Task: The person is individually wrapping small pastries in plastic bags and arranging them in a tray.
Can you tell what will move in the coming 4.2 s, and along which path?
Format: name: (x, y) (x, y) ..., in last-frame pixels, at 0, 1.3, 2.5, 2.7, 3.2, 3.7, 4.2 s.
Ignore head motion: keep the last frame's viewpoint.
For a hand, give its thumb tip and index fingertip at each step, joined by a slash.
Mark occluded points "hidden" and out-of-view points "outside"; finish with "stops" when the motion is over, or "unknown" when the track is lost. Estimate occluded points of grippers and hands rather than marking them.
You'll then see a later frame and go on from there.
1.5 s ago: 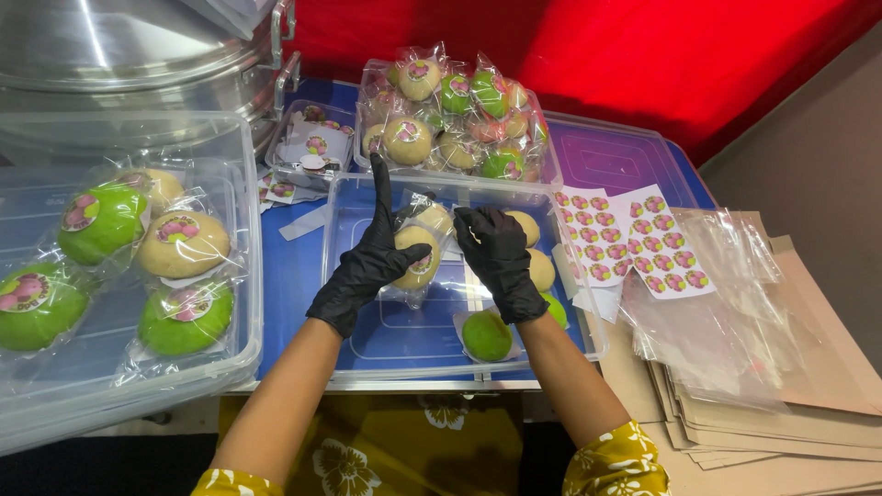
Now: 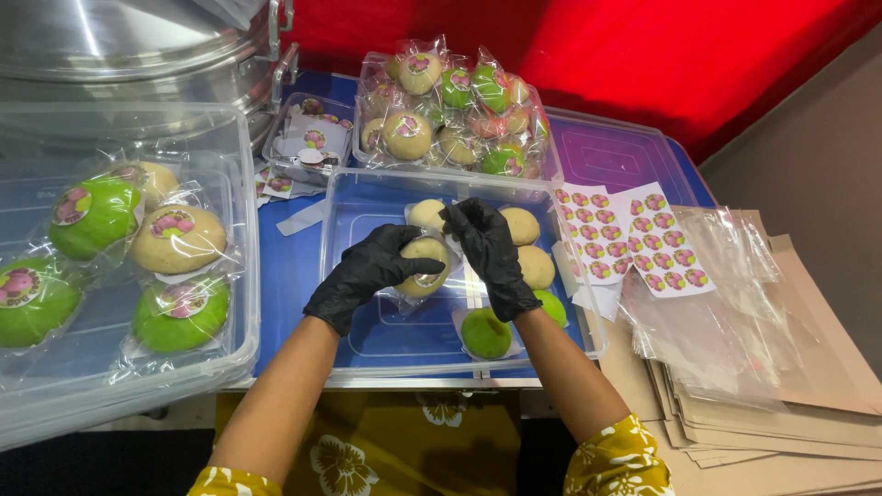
tan bun in a clear bag with sticker: (423, 266) (439, 239) (405, 215) (426, 241) (449, 240) (432, 244) (440, 245)
left hand: (439, 266)/(430, 242) (372, 203)/(393, 215) (382, 178)/(373, 179) (421, 196)/(408, 187) (422, 209)/(411, 192) (420, 208)/(412, 213) (458, 257)/(433, 215)
right hand: (443, 206)/(441, 216) (472, 196)/(467, 205) (451, 206)/(454, 188) (429, 215)/(430, 198) (466, 200)/(462, 198) (447, 206)/(443, 206) (462, 198)/(462, 193)

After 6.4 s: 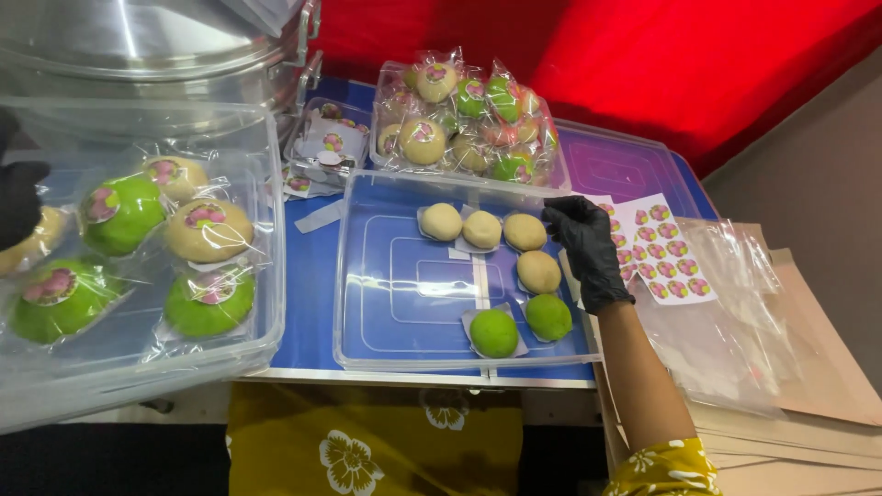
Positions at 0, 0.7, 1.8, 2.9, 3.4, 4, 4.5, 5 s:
clear plastic bag: hidden (706, 297) (727, 326) (466, 248) (457, 259) (454, 255) (457, 244) (459, 232)
right hand: (542, 209)/(548, 200) (694, 274)/(701, 257) (806, 271)/(812, 276) (497, 202)/(513, 184) (460, 217)/(479, 189) (456, 223)/(462, 204) (476, 209)/(491, 188) (489, 205)/(506, 186)

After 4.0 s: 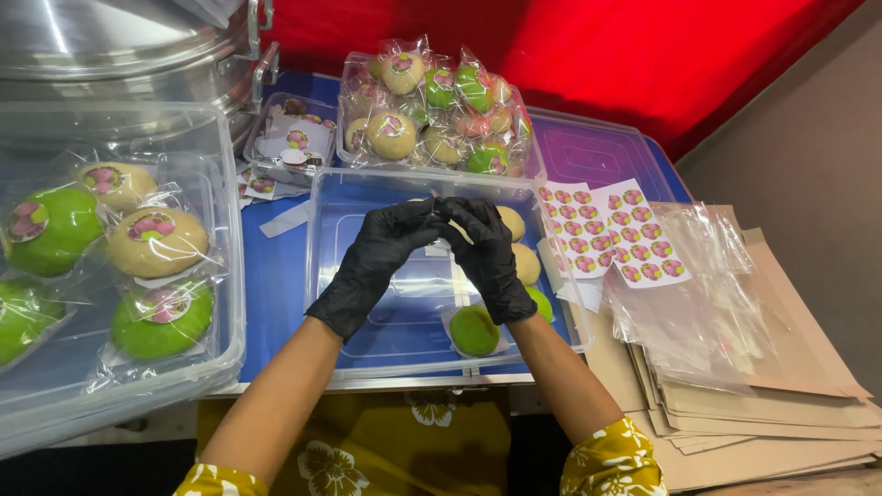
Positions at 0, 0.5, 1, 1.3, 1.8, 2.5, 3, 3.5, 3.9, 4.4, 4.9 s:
clear plastic bag: (433, 258) (435, 246) (437, 234) (429, 231) (433, 263) (434, 260) (443, 264) (444, 272) (441, 282) (444, 285) (437, 287)
left hand: (436, 224)/(438, 203) (421, 223)/(416, 188) (404, 210)/(397, 177) (390, 204)/(381, 178) (436, 233)/(437, 217) (430, 225)/(435, 211) (455, 239)/(443, 192) (415, 215)/(428, 205) (430, 222)/(434, 214) (447, 238)/(457, 240) (440, 245)/(440, 240)
right hand: (433, 225)/(438, 205) (453, 209)/(467, 186) (466, 204)/(483, 183) (465, 209)/(480, 182) (431, 222)/(439, 202) (439, 220)/(453, 190) (446, 219)/(461, 186) (458, 206)/(475, 173) (433, 225)/(431, 212) (463, 206)/(463, 209) (444, 220)/(452, 199)

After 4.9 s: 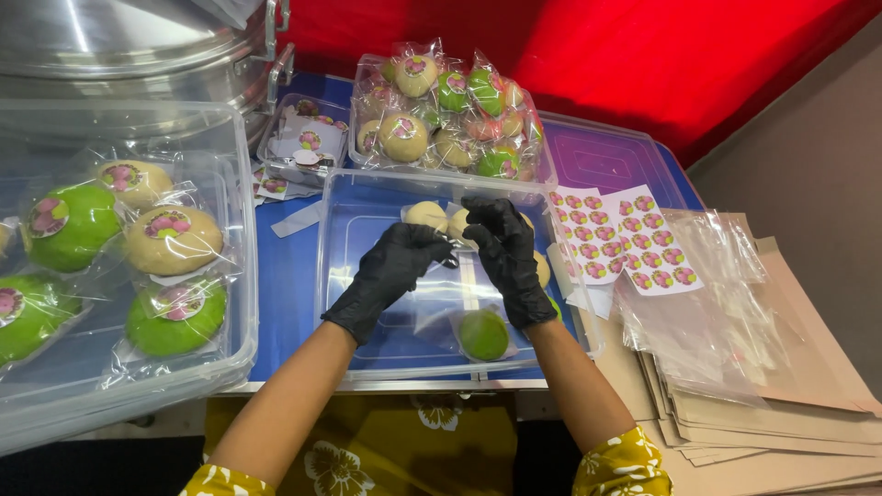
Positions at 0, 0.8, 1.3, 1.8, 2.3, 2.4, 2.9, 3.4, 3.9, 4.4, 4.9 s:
clear plastic bag: (446, 289) (450, 292) (424, 283) (427, 268) (425, 253) (428, 253) (429, 263) (424, 268) (413, 230) (428, 232) (408, 203)
left hand: (451, 248)/(450, 243) (446, 248)/(446, 241) (440, 210)/(454, 213) (434, 212)/(444, 216) (421, 202)/(430, 208) (425, 203)/(435, 208) (446, 216)/(455, 215) (441, 221)/(438, 192) (350, 178)/(399, 183) (375, 184)/(376, 163) (344, 159)/(376, 153)
right hand: (455, 223)/(464, 202) (471, 220)/(476, 223) (446, 234)/(449, 224) (434, 238)/(445, 225) (432, 242)/(444, 218) (429, 249)/(441, 225) (427, 248)/(444, 242) (448, 242)/(446, 225) (412, 264)/(412, 249) (421, 280)/(410, 255) (470, 323)/(483, 300)

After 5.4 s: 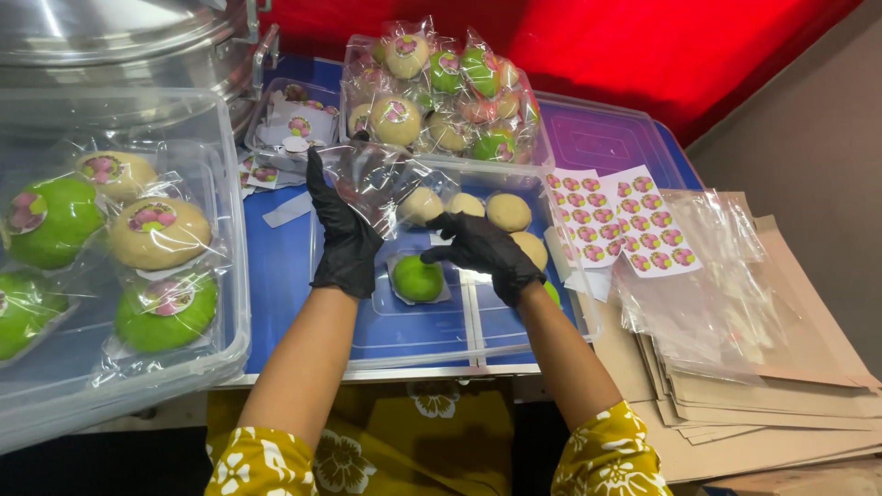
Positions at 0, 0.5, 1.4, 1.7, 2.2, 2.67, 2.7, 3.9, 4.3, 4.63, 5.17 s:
clear plastic bag: (379, 186) (366, 187) (356, 188) (372, 175) (397, 173) (418, 161) (418, 160) (450, 194) (446, 196) stops
green bun on a paper square: (418, 278) (416, 283) (441, 227) (435, 197) (428, 195) (439, 181) (438, 180) (440, 201) (429, 201) (426, 200) (418, 203)
left hand: (309, 147)/(351, 140) (296, 169)/(338, 149) (289, 181)/(328, 150) (297, 163)/(326, 143) (355, 150)/(364, 132) (429, 186)/(419, 152) (431, 188)/(422, 154) (417, 183)/(414, 190) (443, 203)/(421, 208) (448, 203)/(428, 197) (433, 205)/(417, 191)
right hand: (424, 271)/(425, 239) (414, 283)/(421, 257) (462, 223)/(445, 186) (450, 192)/(453, 189) (439, 188)/(446, 189) (455, 175)/(457, 174) (455, 176)/(457, 175) (489, 189)/(492, 179) (513, 236)/(512, 220) (503, 221)/(499, 199) (486, 180)/(477, 154)

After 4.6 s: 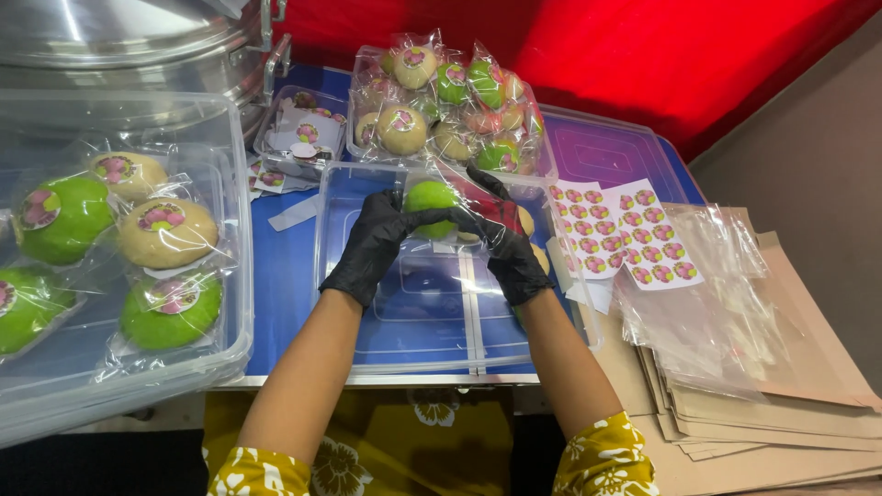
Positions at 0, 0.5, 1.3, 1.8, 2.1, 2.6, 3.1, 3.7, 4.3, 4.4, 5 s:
clear plastic bag: (452, 204) (448, 208) (436, 202) (426, 190) (427, 178) (430, 183) (424, 204) (433, 199) (456, 175) (464, 173) (428, 184)
green bun on a paper square: (431, 208) (423, 210) (407, 202) (395, 191) (394, 185) (426, 188) (417, 206) (429, 203) (455, 179) (464, 178) (415, 186)
round pink sticker: hidden hidden hidden hidden hidden hidden hidden (310, 116) (407, 162) (426, 171) (414, 191)
left hand: (454, 211)/(434, 204) (438, 213)/(422, 198) (426, 197)/(413, 185) (409, 189)/(397, 181) (404, 179)/(389, 173) (431, 184)/(413, 170) (329, 156)/(313, 144) (309, 124)/(303, 124) (391, 148)/(391, 139) (416, 187)/(411, 161) (418, 179)/(405, 178)
right hand: (507, 230)/(503, 209) (491, 189)/(483, 164) (477, 204)/(469, 191) (516, 187)/(498, 175) (492, 189)/(519, 157) (415, 207)/(438, 175) (430, 214)/(442, 187) (430, 206)/(442, 191) (441, 188)/(460, 174) (449, 185)/(470, 171) (454, 187)/(481, 161)

